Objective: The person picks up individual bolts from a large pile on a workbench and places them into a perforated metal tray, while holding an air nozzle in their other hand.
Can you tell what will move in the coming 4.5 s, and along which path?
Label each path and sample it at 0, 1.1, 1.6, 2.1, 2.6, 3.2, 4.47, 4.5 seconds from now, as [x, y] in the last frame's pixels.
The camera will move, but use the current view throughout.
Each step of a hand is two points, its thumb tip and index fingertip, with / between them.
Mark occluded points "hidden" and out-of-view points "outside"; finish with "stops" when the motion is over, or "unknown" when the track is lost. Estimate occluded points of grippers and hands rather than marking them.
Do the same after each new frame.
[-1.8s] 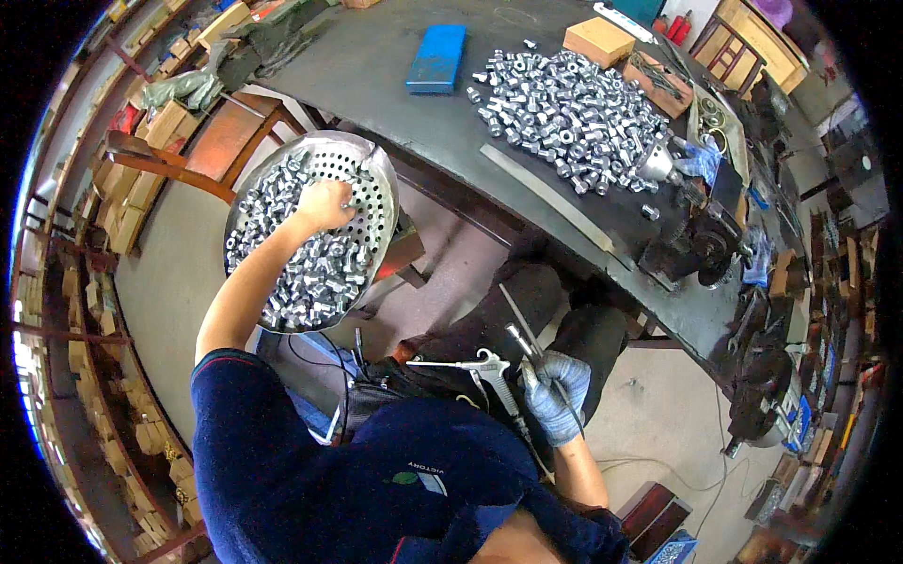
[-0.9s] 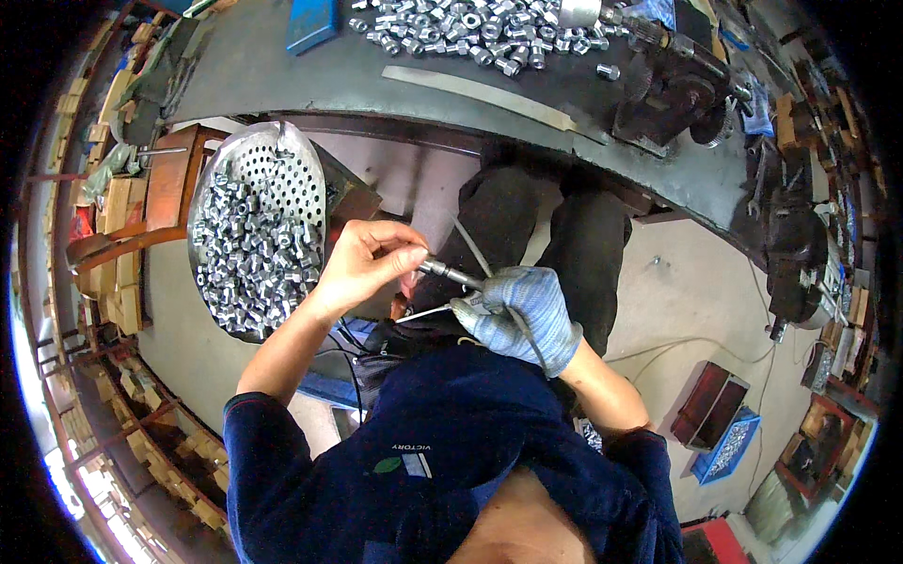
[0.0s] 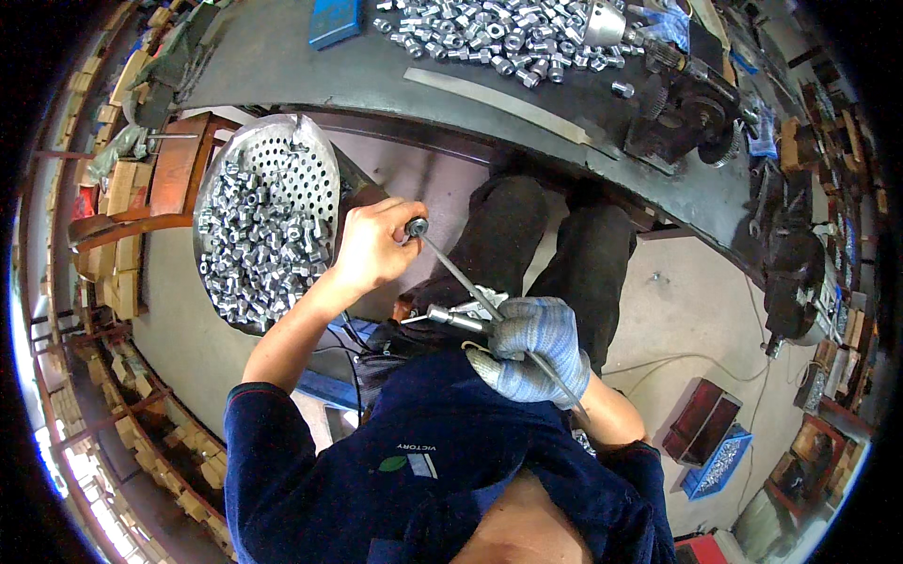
thin round metal file: [505, 324] hidden [507, 312] [494, 318] [532, 340] [545, 319] [484, 239] [486, 239]
steel thread plug gauge: [460, 320] hidden [472, 308] [506, 366] [512, 325] [522, 306] [446, 229] [446, 228]
left hand: [416, 239]/[422, 217] [643, 224]/[677, 170] unknown
right hand: [467, 356]/[508, 359] [486, 322]/[502, 324] [472, 338]/[499, 348] [479, 367]/[498, 376] [511, 348]/[523, 361] [521, 329]/[542, 349] [449, 248]/[475, 255] [451, 248]/[477, 254]

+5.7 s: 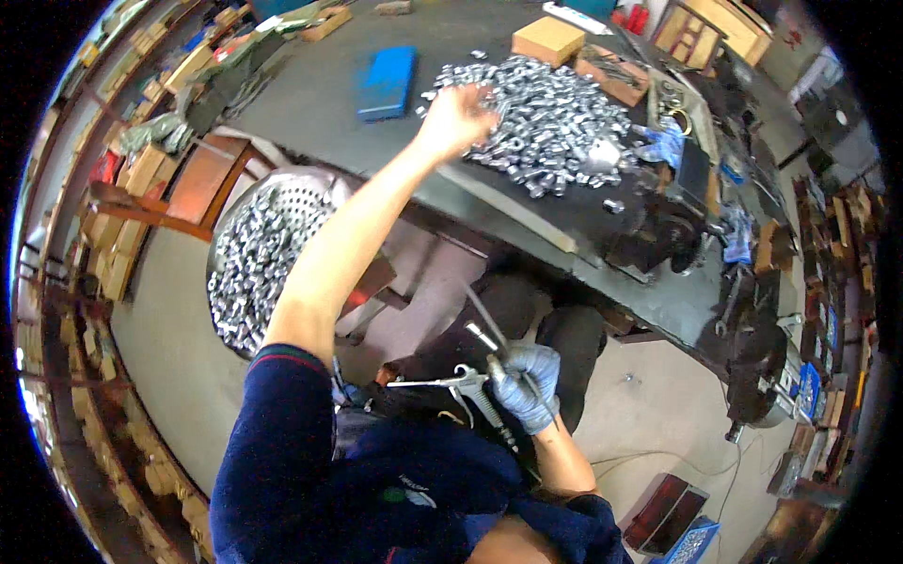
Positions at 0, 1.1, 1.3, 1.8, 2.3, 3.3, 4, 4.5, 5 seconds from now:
thin round metal file: [508, 352] [493, 361] [500, 369] [494, 372] [489, 385] [513, 370] [508, 375] [505, 377] [499, 372]
steel thread plug gauge: [487, 341] [464, 351] [465, 351] [458, 350] [455, 381] [490, 357] [485, 362] [469, 352] [465, 349]
silver hex bolt fitting: hidden [386, 303] [418, 322] [434, 331] [422, 303] hidden hidden hidden hidden
silver hex bolt fitting: hidden hidden hidden hidden hidden hidden [322, 258] [425, 321] [443, 330]
left hand: [490, 120]/[490, 102] [371, 289]/[390, 288] [406, 302]/[427, 326] [433, 343]/[441, 328] [420, 313]/[430, 296] [449, 135]/[451, 115] [331, 264]/[323, 253] [414, 302]/[439, 325] [442, 343]/[449, 325]
right hand: [485, 360]/[505, 374] [461, 373]/[489, 384] [460, 376]/[490, 388] [454, 372]/[484, 384] [455, 411]/[491, 416] [481, 377]/[507, 396] [473, 384]/[499, 399] [462, 378]/[494, 390] [457, 371]/[486, 384]

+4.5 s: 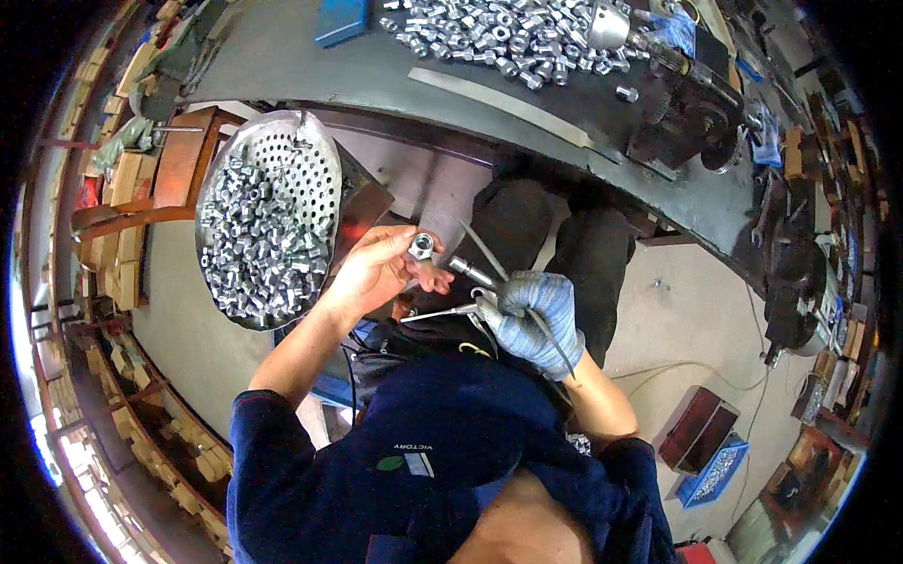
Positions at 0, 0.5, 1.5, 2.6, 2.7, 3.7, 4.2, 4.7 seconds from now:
thin round metal file: [523, 299] [515, 293] [498, 291] [521, 292] [520, 294] [509, 286] [521, 290] [512, 282]
steel thread plug gauge: [477, 275] [472, 271] [447, 268] [486, 285] [485, 286] [464, 266] [478, 267] [478, 266]
silver hex bolt fitting: [420, 247] [443, 253] [446, 231] hidden hidden hidden hidden hidden
silver hex bolt fitting: hidden hidden hidden hidden [324, 218] [426, 251] [447, 246] [447, 244]
left hand: [403, 228]/[438, 248] [443, 269]/[449, 246] [446, 242]/[451, 220] [302, 207]/[306, 192] [323, 227]/[319, 213] [421, 269]/[438, 242] [453, 264]/[461, 245] [451, 249]/[459, 247]
right hand: [474, 306]/[512, 316] [467, 299]/[503, 310] [452, 295]/[481, 303] [487, 310]/[521, 320] [487, 311]/[519, 322] [462, 299]/[502, 305] [470, 296]/[512, 306] [467, 293]/[503, 302]

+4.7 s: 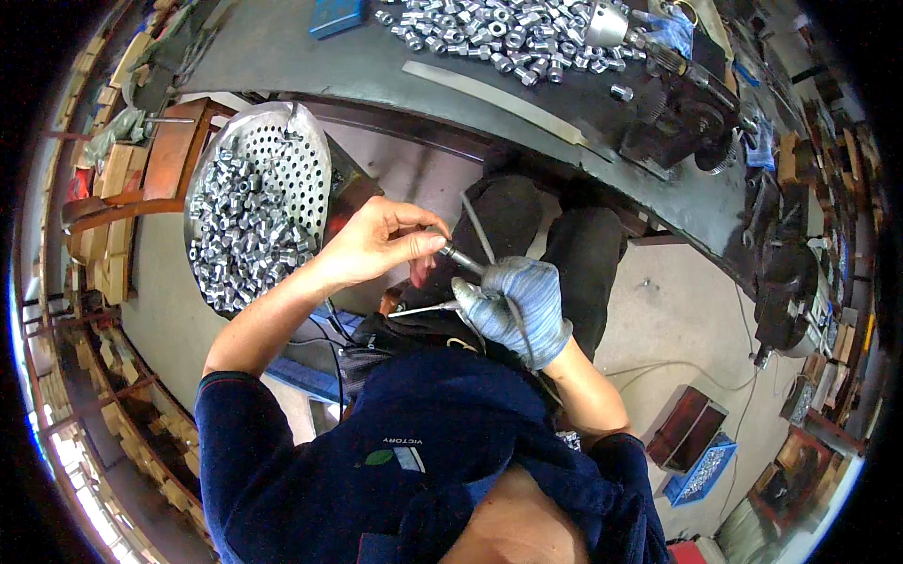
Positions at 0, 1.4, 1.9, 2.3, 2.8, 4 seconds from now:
thin round metal file: [501, 279] [539, 263] [532, 278] [520, 277] [529, 278] [512, 286]
steel thread plug gauge: [467, 262] [504, 251] [505, 269] [492, 266] [502, 267] [478, 266]
silver hex bolt fitting: [436, 240] [470, 139] hidden hidden hidden hidden
silver hex bolt fitting: hidden hidden hidden hidden [275, 171] [450, 245]
left hand: [440, 245]/[447, 243] [471, 144]/[485, 126] [346, 95]/[350, 74] [270, 201]/[278, 188] [280, 181]/[275, 177] [451, 255]/[461, 231]
right hand: [456, 290]/[492, 299] [495, 279]/[526, 297] [503, 294]/[522, 305] [490, 293]/[511, 303] [495, 294]/[522, 306] [468, 297]/[504, 308]

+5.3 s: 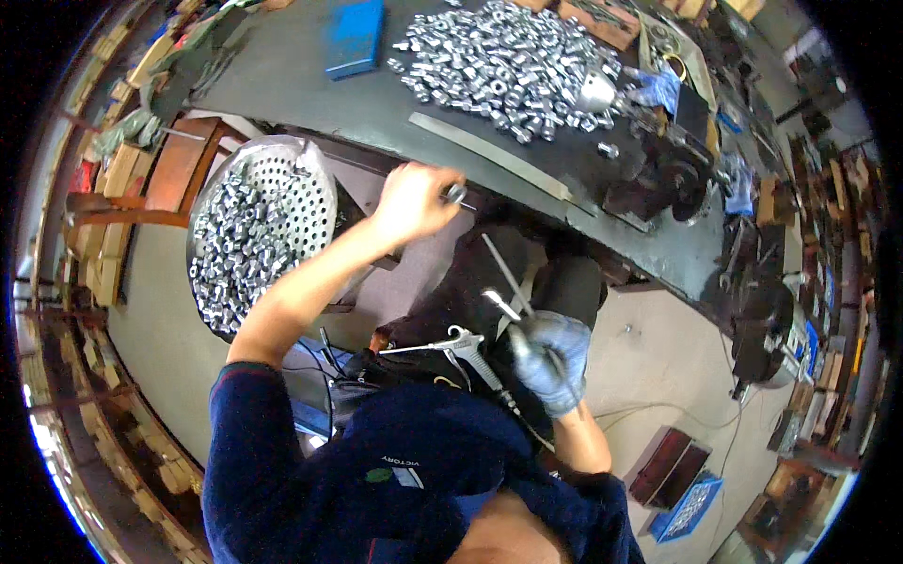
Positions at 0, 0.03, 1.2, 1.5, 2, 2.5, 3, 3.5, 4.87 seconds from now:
thin round metal file: [532, 314] [541, 319] [515, 332] [505, 336] [498, 336] [507, 349] [478, 331] [522, 328] [511, 330]
steel thread plug gauge: [505, 307] [515, 310] [490, 320] [469, 322] [466, 320] [469, 343] [437, 317] [495, 318] [487, 320]
silver hex bolt fitting: [453, 193] [467, 174] hidden hidden hidden hidden hidden hidden hidden
silver hex bolt fitting: hidden hidden [307, 201] [415, 304] [439, 305] [418, 265] [438, 276] [508, 76] hidden
left hand: [456, 197]/[465, 184] [463, 180]/[473, 168] [306, 216]/[308, 203] [405, 291]/[425, 294] [441, 306]/[449, 299] [419, 277]/[429, 257] [436, 288]/[448, 266] [505, 90]/[505, 69] [264, 255]/[261, 238]
right hand: [500, 329]/[523, 351] [509, 330]/[532, 353] [485, 341]/[508, 356] [465, 348]/[496, 357] [459, 344]/[488, 354] [470, 375]/[511, 381] [435, 342]/[468, 352] [484, 339]/[512, 356] [487, 345]/[502, 354]

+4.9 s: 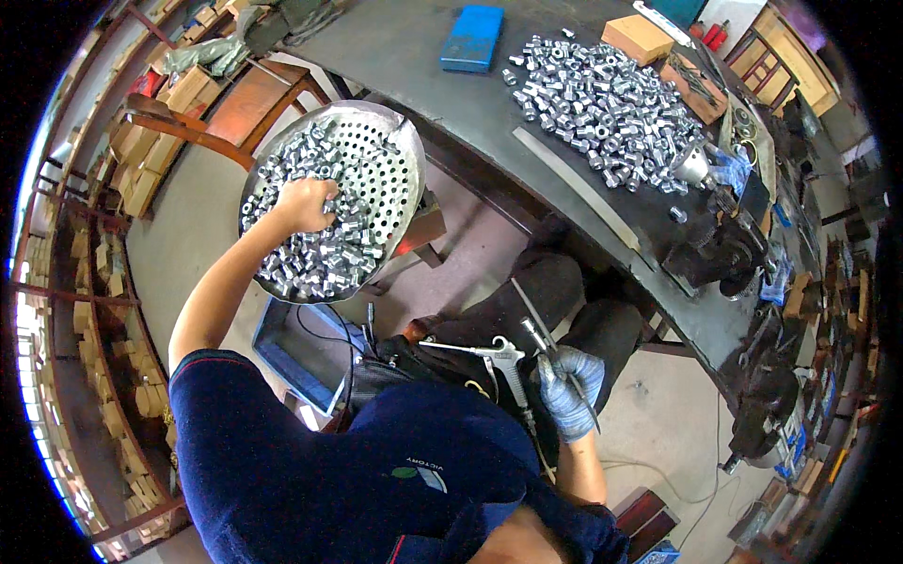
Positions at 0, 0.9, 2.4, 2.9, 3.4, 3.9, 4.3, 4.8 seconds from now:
thin round metal file: [557, 352] [554, 358] [547, 363] [578, 351] [565, 353] [561, 352] stops
steel thread plug gauge: [538, 338] [523, 332] [513, 350] [555, 334] [550, 342] [542, 338] [536, 336] [528, 323]
silver hex bolt fitting: [330, 206] [491, 293] [489, 270] [541, 215] hidden hidden hidden hidden
silver hex bolt fitting: hidden hidden hidden hidden hidden [340, 209] [375, 177] [484, 280]
left hand: [325, 216]/[326, 199] [482, 270]/[497, 290] [483, 277]/[499, 263] [543, 222]/[551, 212] [471, 142]/[487, 117] [338, 216]/[338, 205] [370, 185]/[380, 170] [483, 298]/[495, 280]
right hand: [532, 361]/[543, 373] [514, 357]/[537, 371] [507, 376]/[540, 392] [539, 355]/[559, 379] [539, 360]/[551, 379] [534, 357]/[552, 377] [526, 356]/[549, 379] [515, 349]/[541, 366]

